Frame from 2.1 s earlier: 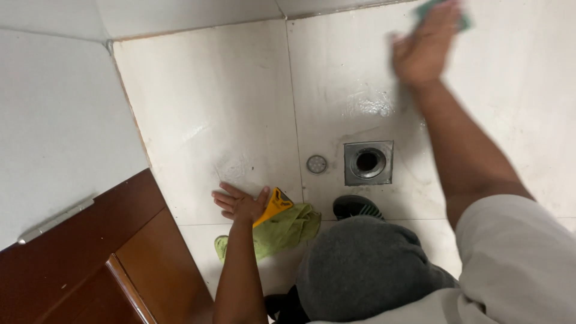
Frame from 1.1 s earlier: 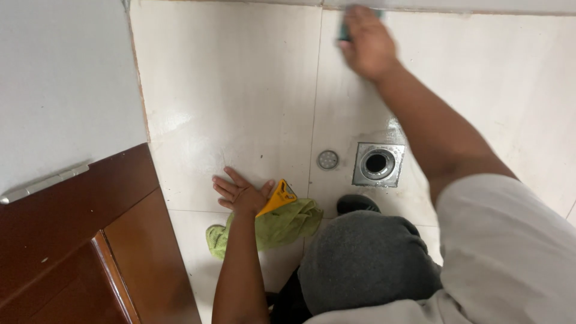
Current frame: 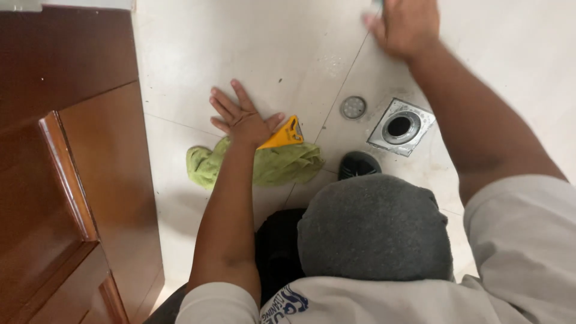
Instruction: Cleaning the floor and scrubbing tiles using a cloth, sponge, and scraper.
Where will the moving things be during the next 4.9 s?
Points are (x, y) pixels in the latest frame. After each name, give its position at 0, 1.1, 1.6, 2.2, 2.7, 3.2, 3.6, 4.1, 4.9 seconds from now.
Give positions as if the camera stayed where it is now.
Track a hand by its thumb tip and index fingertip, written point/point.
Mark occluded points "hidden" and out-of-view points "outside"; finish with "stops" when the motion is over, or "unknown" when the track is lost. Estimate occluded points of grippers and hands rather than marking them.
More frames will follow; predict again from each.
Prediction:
green scouring pad: hidden (488, 77) (470, 74) (433, 130) (385, 120) (380, 130) (386, 138) (408, 109) (327, 1)
left hand: (284, 116)/(227, 83) (275, 119)/(221, 85) (277, 119)/(222, 86) (280, 117)/(223, 82) (281, 118)/(226, 84) (283, 117)/(228, 81) (284, 115)/(228, 79) (276, 122)/(229, 85) (259, 139)/(233, 105)

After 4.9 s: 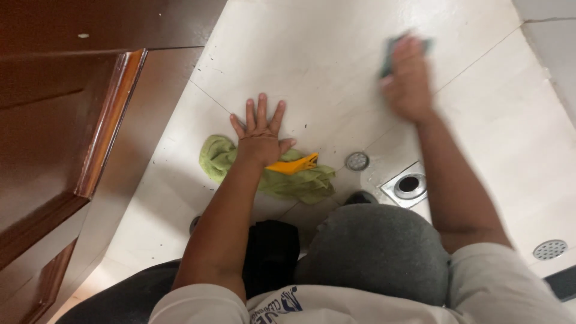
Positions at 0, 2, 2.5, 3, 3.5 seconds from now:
green scouring pad: (404, 55) hidden (246, 15) (190, 117) outside
light green cloth: (272, 175) (265, 176) (261, 186) (257, 216) (258, 218)
yellow scraper: (292, 165) (279, 150) (266, 159) (246, 194) (250, 193)
left hand: (294, 142)/(280, 102) (274, 172)/(259, 149) (265, 185)/(246, 165) (256, 219)/(231, 209) (256, 219)/(234, 206)
right hand: (380, 80)/(393, 44) outside (254, 39)/(237, 10) (200, 135)/(178, 104) outside

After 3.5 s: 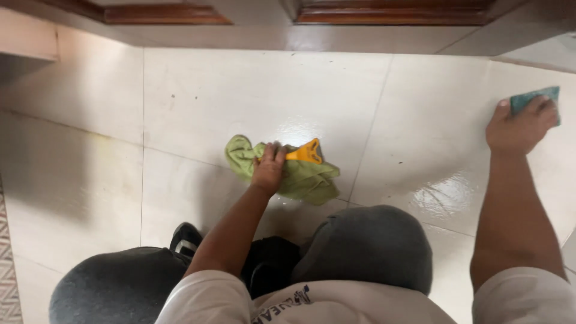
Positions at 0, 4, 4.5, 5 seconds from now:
green scouring pad: (535, 105) (379, 121) stops
light green cloth: (286, 173) (166, 152) (102, 160) (138, 206)
yellow scraper: (301, 154) (75, 184) stops
left hand: (284, 172)/(284, 146) (171, 150)/(159, 134) (104, 154)/(85, 147) (148, 206)/(129, 193)

